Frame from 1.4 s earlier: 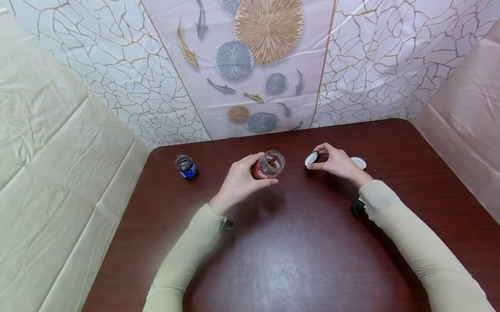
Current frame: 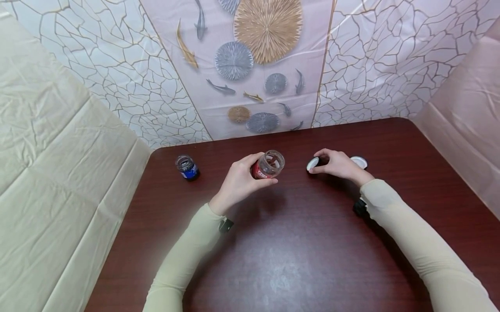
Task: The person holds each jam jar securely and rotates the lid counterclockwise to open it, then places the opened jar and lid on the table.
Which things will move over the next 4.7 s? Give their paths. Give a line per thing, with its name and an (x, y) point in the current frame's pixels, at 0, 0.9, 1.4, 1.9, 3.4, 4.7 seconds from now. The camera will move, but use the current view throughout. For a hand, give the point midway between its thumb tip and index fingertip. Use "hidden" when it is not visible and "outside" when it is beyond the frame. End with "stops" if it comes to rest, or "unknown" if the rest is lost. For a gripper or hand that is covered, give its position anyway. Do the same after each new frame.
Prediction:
glass jam jar with red label: (269, 166) (268, 165) (268, 166) (267, 166) (239, 153) (227, 159)
left hand: (277, 168) (277, 168) (277, 168) (277, 169) (248, 154) (237, 162)

